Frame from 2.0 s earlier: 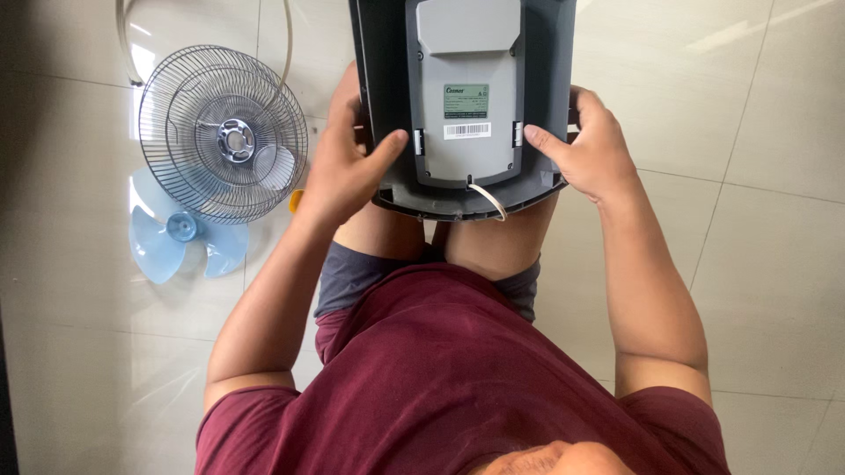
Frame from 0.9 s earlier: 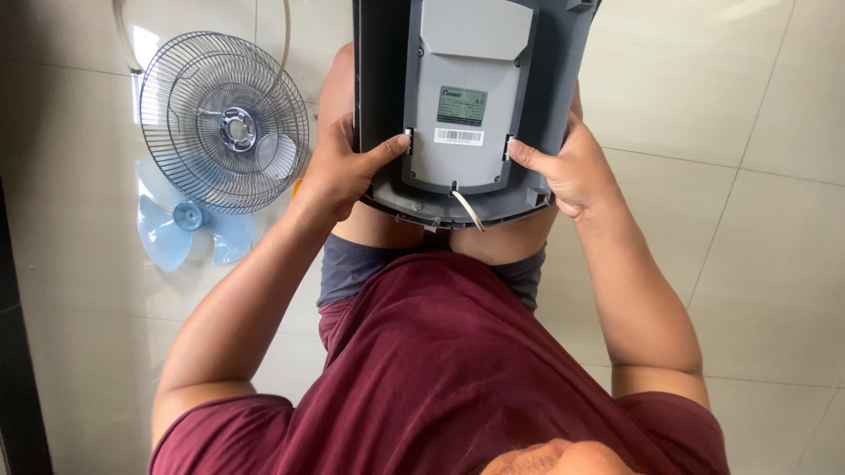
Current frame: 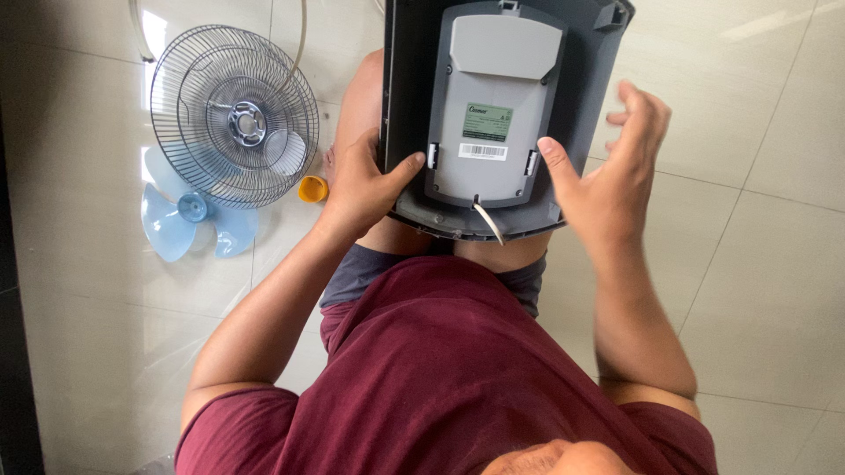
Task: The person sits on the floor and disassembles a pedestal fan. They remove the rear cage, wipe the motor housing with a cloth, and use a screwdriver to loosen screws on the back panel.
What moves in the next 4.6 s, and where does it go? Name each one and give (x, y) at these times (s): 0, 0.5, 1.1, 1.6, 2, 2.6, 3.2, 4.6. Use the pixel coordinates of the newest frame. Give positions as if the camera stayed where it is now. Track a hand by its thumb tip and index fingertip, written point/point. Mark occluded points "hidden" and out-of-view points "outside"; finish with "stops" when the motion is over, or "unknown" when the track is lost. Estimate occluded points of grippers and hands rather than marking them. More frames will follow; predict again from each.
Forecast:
dark grey fan base frame: (495, 116) (501, 113) (515, 119) (507, 111) stops
light grey fan body with motor: (491, 111) (500, 100) (514, 106) (507, 103) (502, 105) (498, 100) (502, 96) (496, 103)
left hand: (420, 158)/(405, 142) (398, 163)/(398, 148) (408, 166)/(406, 152) (400, 163)/(392, 132) (394, 166)/(391, 141) (394, 157)/(395, 127) (399, 154)/(393, 127) (408, 141)/(390, 102)
right hand: (543, 140)/(623, 88) (436, 150)/(476, 115) (446, 156)/(490, 129) (571, 179)/(585, 143) (583, 197)/(587, 147) (563, 171)/(588, 137) (446, 143)/(503, 48) (461, 152)/(541, 65)

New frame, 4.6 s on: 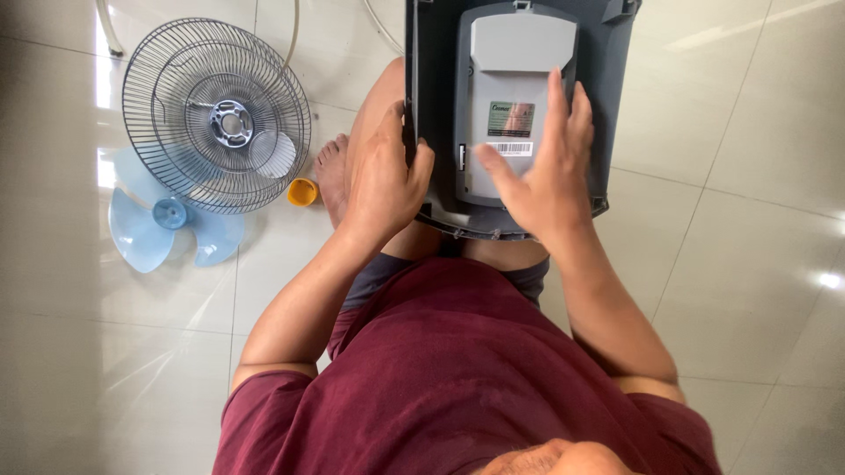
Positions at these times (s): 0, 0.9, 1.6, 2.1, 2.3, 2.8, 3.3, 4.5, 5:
dark grey fan base frame: (515, 112) (516, 116) (514, 111) (519, 113) (542, 104) (515, 109) (524, 109) (551, 108) (528, 109)
light grey fan body with motor: (512, 106) (516, 107) (514, 111) (520, 111) (540, 107) stops
left hand: (423, 140)/(406, 100) (422, 132)/(409, 96) (474, 55)/(421, 32) (483, 46)/(442, 9) (446, 95)/(416, 27) (432, 206)/(432, 203) (446, 213)/(449, 209) (466, 246)/(459, 175) (441, 31)/(434, 34)
right hand: (475, 152)/(557, 71) (519, 251)/(532, 205) (588, 71)/(594, 57) (587, 73)/(610, 51) (635, 143)/(693, 85) (542, 205)/(553, 217) (561, 207)/(567, 224) (688, 79)/(646, 62) (619, 83)/(597, 64)

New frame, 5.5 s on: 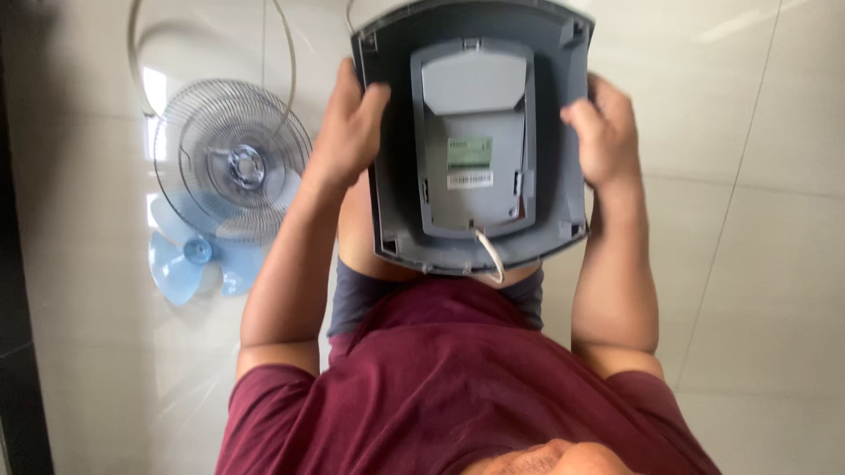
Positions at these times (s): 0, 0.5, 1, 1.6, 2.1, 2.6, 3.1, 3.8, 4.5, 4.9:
dark grey fan base frame: (473, 139) (472, 114) (477, 115) (488, 123) (496, 97) (507, 86) (519, 83) (595, 118) (632, 129) (643, 174)
light grey fan body with motor: (471, 142) (471, 142) (471, 142) (471, 142) (471, 142) (471, 142) (471, 142) (471, 142) (453, 126) (415, 80)
left hand: (380, 83)/(377, 72) (432, 270)/(408, 224) (420, 223)/(425, 216) (438, 222)/(441, 206) (458, 191)/(449, 169) (440, 183)/(373, 107) (423, 170)/(397, 92) (420, 153)/(413, 114) (441, 130)/(421, 138) (384, 71)/(368, 98)
right hand: (574, 104)/(555, 84) (479, 267)/(515, 220) (505, 196)/(504, 189) (538, 188)/(523, 182) (535, 165)/(544, 160) (523, 170)/(525, 160) (511, 198)/(531, 156) (668, 187)/(632, 134) (663, 185)/(686, 136) (674, 126)/(675, 98)

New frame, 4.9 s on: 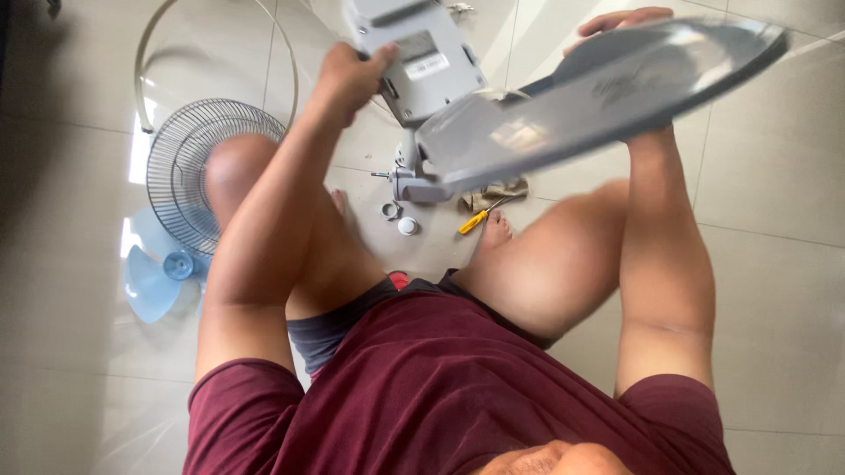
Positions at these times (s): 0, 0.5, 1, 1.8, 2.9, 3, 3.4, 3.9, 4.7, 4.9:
dark grey fan base frame: (607, 103) (508, 170) (529, 110) (504, 90) hidden hidden (476, 81) stops
light grey fan body with motor: (416, 59) (381, 59) (384, 62) (392, 49) (441, 70) (441, 73) (416, 61) (397, 52) (406, 65) (397, 51)
beige cleaning cloth: (491, 194) (491, 194) (491, 194) (491, 194) (491, 194) (491, 194) (491, 194) (491, 194) (491, 194) (512, 153)
left hand: (390, 48)/(374, 76) (336, 30)/(329, 50) (337, 24)/(340, 34) (357, 21)/(348, 35) (411, 55)/(384, 50) (414, 57)/(385, 46) (397, 61)/(367, 30) (380, 28)/(355, 33) (367, 19)/(358, 38) (366, 25)/(353, 30)
right hand: (628, 61)/(627, 44) (546, 120)/(539, 117) (556, 86)/(542, 73) (544, 116)/(557, 94) (449, 14)/(444, 30) (443, 26)/(445, 32) (425, 49)/(438, 14) (463, 6)/outside (471, 176)/(495, 144) (477, 176)/(491, 160)

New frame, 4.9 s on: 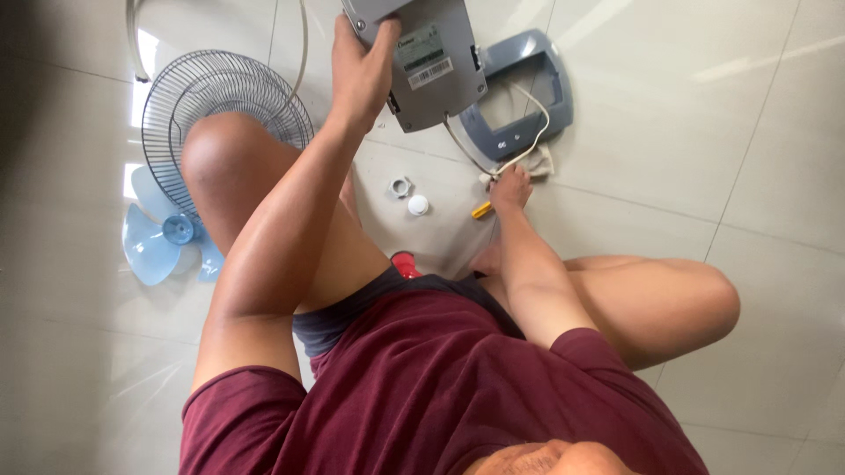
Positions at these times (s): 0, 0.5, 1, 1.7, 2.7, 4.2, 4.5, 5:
light grey fan body with motor: (422, 53) (414, 36) (410, 4) outside outside outside (418, 11) (425, 11)
beige cleaning cloth: (532, 164) (570, 174) (425, 16) outside (364, 81) outside outside outside
left hand: (392, 24)/(376, 26) (390, 15)/(368, 15) (400, 15)/(377, 10) (388, 5)/outside outside outside outside outside
right hand: (492, 180)/(507, 164) (611, 180)/(582, 178) (463, 66)/(470, 40) (438, 77)/(416, 23) (477, 46)/(464, 25) (447, 32)/(458, 28) outside outside

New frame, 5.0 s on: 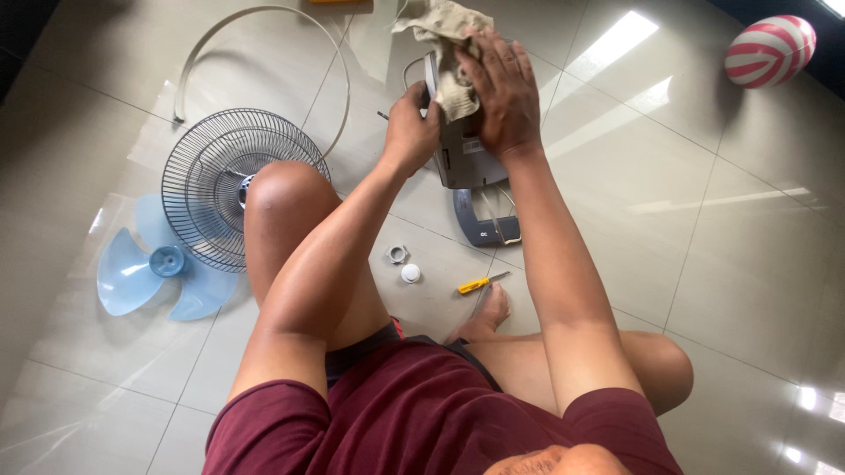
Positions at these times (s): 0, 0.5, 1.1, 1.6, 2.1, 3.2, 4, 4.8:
light grey fan body with motor: (459, 121) (460, 127) (463, 115) (464, 113) (452, 104) (463, 108) (451, 121) (460, 114)
beige cleaning cloth: (446, 46) (449, 49) (460, 22) (505, 88) (495, 71) (511, 160) (468, 104) (473, 107)
right hand: (473, 78)/(462, 49) (435, 83)/(447, 39) (488, 18)/(491, 21) (520, 107)/(506, 88) (476, 113)/(494, 71) (508, 168)/(518, 141) (465, 179)/(450, 140) (450, 196)/(442, 151)

